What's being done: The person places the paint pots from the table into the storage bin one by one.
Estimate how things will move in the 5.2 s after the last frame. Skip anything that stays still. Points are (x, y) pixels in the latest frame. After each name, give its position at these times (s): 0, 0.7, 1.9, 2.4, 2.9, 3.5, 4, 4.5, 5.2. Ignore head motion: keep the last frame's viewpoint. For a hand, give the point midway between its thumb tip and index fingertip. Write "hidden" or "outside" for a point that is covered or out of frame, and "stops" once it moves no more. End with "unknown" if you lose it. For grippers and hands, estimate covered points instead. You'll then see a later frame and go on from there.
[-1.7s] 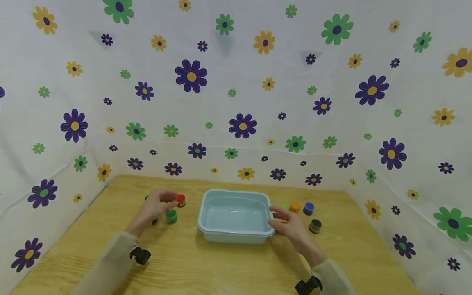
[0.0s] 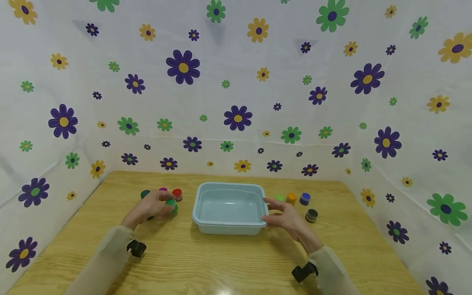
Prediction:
bright green paint pot: (171, 207) (184, 189) (227, 195) (239, 192) (246, 198) (248, 205) (245, 207) (248, 207) (251, 203)
left hand: (178, 201) (190, 183) (232, 192) (243, 190) (249, 196) (251, 203) stops

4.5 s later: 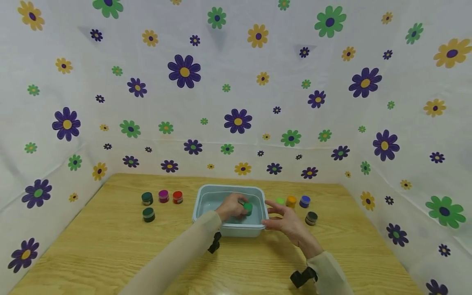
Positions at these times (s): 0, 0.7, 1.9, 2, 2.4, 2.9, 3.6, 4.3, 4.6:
left hand: (249, 207) (251, 207) (219, 194) (213, 193) (193, 193) (180, 194) (160, 203) (155, 212) (156, 211)

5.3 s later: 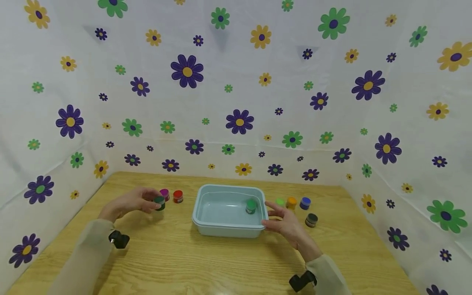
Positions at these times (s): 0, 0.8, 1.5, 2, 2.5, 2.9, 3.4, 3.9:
dark green paint pot: (159, 203) (188, 196) (213, 196) (231, 205) (240, 211) (243, 214) (246, 215) (248, 215)
left hand: (165, 201) (194, 193) (218, 194) (236, 203) (245, 210) (246, 212) (249, 214) (250, 216)

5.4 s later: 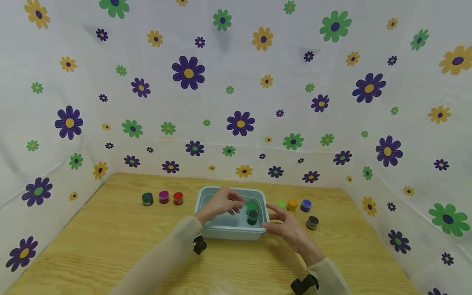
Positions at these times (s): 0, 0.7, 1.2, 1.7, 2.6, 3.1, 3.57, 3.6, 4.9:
red paint pot: (178, 198) (178, 198) (178, 198) (178, 198) (180, 201) (180, 203) (180, 202) (180, 201) (211, 191)
left hand: (244, 201) (218, 190) (200, 186) (185, 185) (188, 197) (187, 200) (188, 199) (188, 199) (217, 190)

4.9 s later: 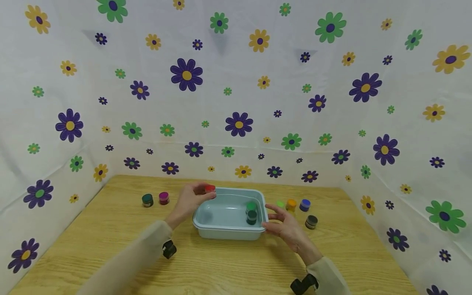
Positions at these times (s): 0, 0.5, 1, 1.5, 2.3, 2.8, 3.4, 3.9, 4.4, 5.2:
red paint pot: (210, 191) (221, 191) (230, 203) (235, 209) (237, 211) (241, 209) stops
left hand: (216, 190) (226, 189) (234, 202) (239, 208) (239, 210) (239, 207) (240, 202) (235, 193) (218, 189) (185, 186)

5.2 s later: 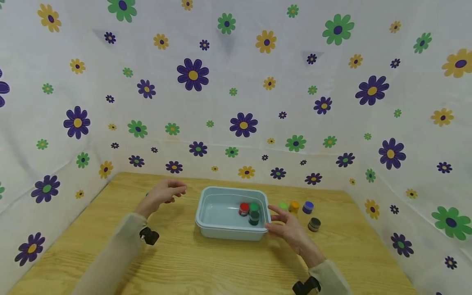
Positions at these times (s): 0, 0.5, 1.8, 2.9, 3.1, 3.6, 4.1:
magenta paint pot: (167, 197) (167, 197) (177, 196) (196, 189) (199, 187) (215, 192) (226, 200)
left hand: (189, 186) (174, 186) (183, 192) (202, 187) (204, 186) (220, 191) (232, 199)

